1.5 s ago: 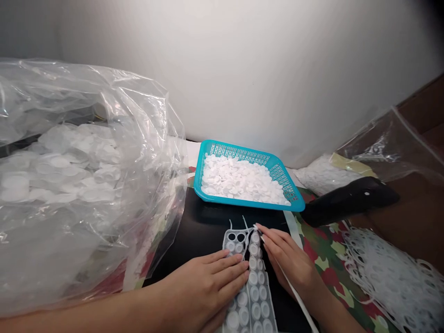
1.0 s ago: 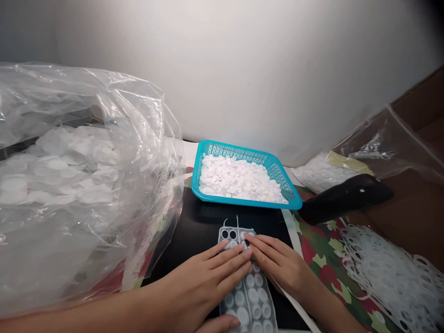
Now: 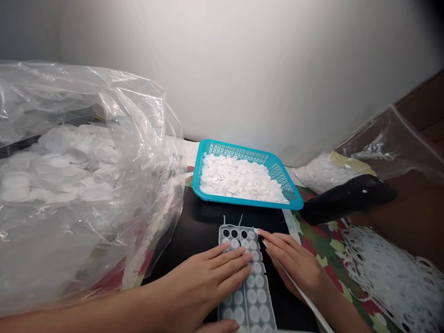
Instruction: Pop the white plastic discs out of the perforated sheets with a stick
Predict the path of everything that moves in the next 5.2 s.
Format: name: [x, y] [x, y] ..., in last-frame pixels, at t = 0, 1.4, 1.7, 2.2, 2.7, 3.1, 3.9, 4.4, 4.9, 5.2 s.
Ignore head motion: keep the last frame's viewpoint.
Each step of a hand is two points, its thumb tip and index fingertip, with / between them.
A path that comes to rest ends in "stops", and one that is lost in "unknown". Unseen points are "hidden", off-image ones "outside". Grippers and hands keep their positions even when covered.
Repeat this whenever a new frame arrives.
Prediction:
thin white stick: [298, 290] [298, 275] [318, 272] [326, 263] [271, 293] [268, 313] [280, 302] [282, 302] [282, 302] [283, 308]
left hand: [239, 332]/[259, 274] outside/[260, 282] outside/[261, 281] outside/[259, 295] [230, 302]/[240, 279] [228, 307]/[236, 284] [228, 308]/[239, 283] [231, 309]/[242, 273] stops
right hand: [273, 254]/[259, 246] [275, 240]/[265, 229] [288, 233]/[280, 224] [295, 224]/[293, 215] [243, 268]/[232, 260] [238, 269]/[229, 261] [254, 263]/[239, 253] [250, 268]/[237, 260] stops

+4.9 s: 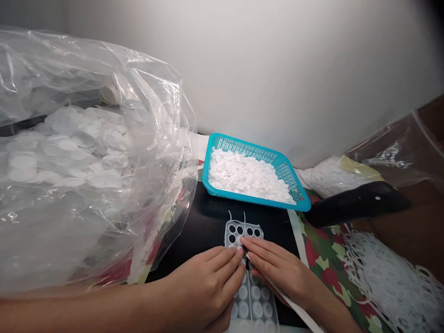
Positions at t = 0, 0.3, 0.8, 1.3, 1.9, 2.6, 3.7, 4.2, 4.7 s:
thin white stick: [288, 300] [288, 306] [290, 288] [295, 309] [291, 302] [294, 292] [303, 298] [296, 300] [297, 283]
left hand: [237, 303]/[249, 269] [236, 304]/[249, 269] [235, 304]/[249, 272] [243, 316]/[261, 270] [244, 320]/[264, 273] [243, 321]/[263, 275] [243, 321]/[268, 277] stops
right hand: [256, 269]/[244, 259] [254, 266]/[242, 258] [269, 248]/[263, 235] [266, 268]/[253, 256] [264, 271]/[253, 260] [272, 254]/[262, 237] [276, 271]/[261, 259] [271, 260]/[259, 246] [273, 248]/[266, 232]

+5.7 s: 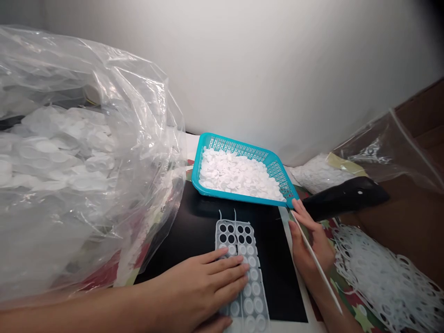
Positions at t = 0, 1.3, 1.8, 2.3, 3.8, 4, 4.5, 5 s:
thin white stick: [316, 262] [270, 298] [271, 305] [272, 307] [273, 305] [273, 308] [273, 309] [291, 294]
left hand: [231, 322]/[252, 282] [224, 311]/[239, 286] [224, 311]/[239, 286] [225, 310]/[239, 286] [224, 312]/[237, 286] [228, 307]/[236, 282] [227, 306]/[233, 278] [225, 305]/[240, 268]
right hand: [288, 224]/[291, 214] [248, 261]/[235, 246] [250, 274]/[236, 264] [248, 276]/[233, 267] [248, 260]/[238, 254] [244, 267]/[234, 261] [247, 262]/[236, 256] [270, 265]/[259, 258]

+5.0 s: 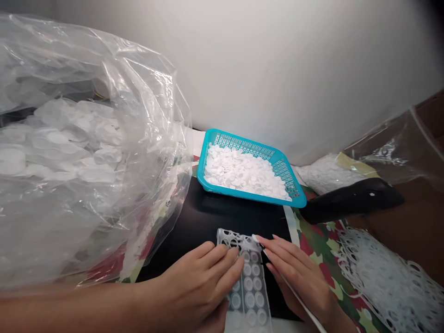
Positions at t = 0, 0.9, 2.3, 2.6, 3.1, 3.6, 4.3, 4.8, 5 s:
thin white stick: [295, 293] [289, 307] [288, 304] [289, 311] [293, 286] [301, 299] [298, 304] [293, 286] [296, 283]
left hand: [227, 299]/[243, 265] [231, 307]/[255, 274] [232, 308]/[254, 275] [232, 309]/[255, 274] stops
right hand: [273, 263]/[262, 255] [260, 269]/[250, 263] [260, 271]/[247, 263] [259, 267]/[248, 262] [270, 251]/[261, 239] [272, 264]/[260, 253] [268, 269]/[255, 260] [270, 251]/[260, 240] [274, 249]/[265, 238]

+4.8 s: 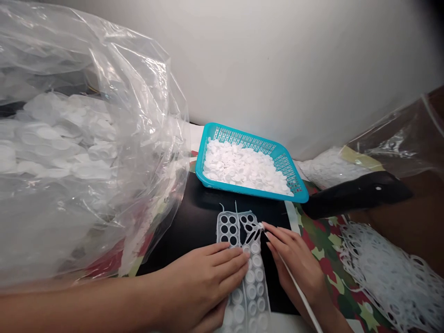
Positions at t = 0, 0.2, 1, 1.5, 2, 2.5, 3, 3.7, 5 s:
thin white stick: [294, 282] [298, 280] [311, 251] [328, 255] [274, 301] [267, 301] [271, 308] [274, 299] [295, 281]
left hand: [231, 308]/[255, 272] [231, 308]/[255, 272] [231, 310]/[247, 284] [227, 309]/[236, 301] [218, 321]/[233, 301] [218, 316]/[232, 301] [216, 316]/[226, 306] [229, 310]/[237, 298] [232, 310]/[237, 288]
right hand: [271, 247]/[261, 236] [275, 245]/[266, 234] [289, 215]/[291, 205] [295, 209]/[297, 202] [244, 285]/[230, 278] [243, 278]/[227, 268] [247, 270]/[228, 255] [256, 274]/[239, 263] [271, 251]/[261, 237]

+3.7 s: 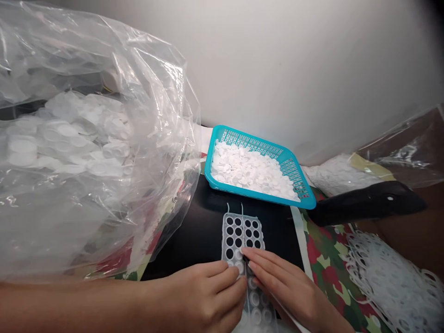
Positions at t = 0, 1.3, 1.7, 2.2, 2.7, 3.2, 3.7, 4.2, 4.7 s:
thin white stick: [281, 305] [304, 288] [295, 307] [293, 310] [296, 314] [325, 286] [307, 309] [305, 317] [313, 291]
left hand: [235, 313]/[242, 301] [237, 313]/[243, 292] [243, 316]/[259, 283] [241, 319]/[260, 283] [239, 318]/[258, 286] [239, 319]/[258, 285] [243, 332]/[263, 289] [240, 331]/[264, 289] [234, 332]/[261, 291]
right hand: [262, 279]/[245, 266] [278, 256]/[270, 241] [271, 282]/[253, 269] [268, 283]/[250, 265] [273, 272]/[256, 254] [299, 259]/[291, 246] [278, 282]/[265, 271] [278, 277]/[258, 261] [286, 255]/[280, 239]

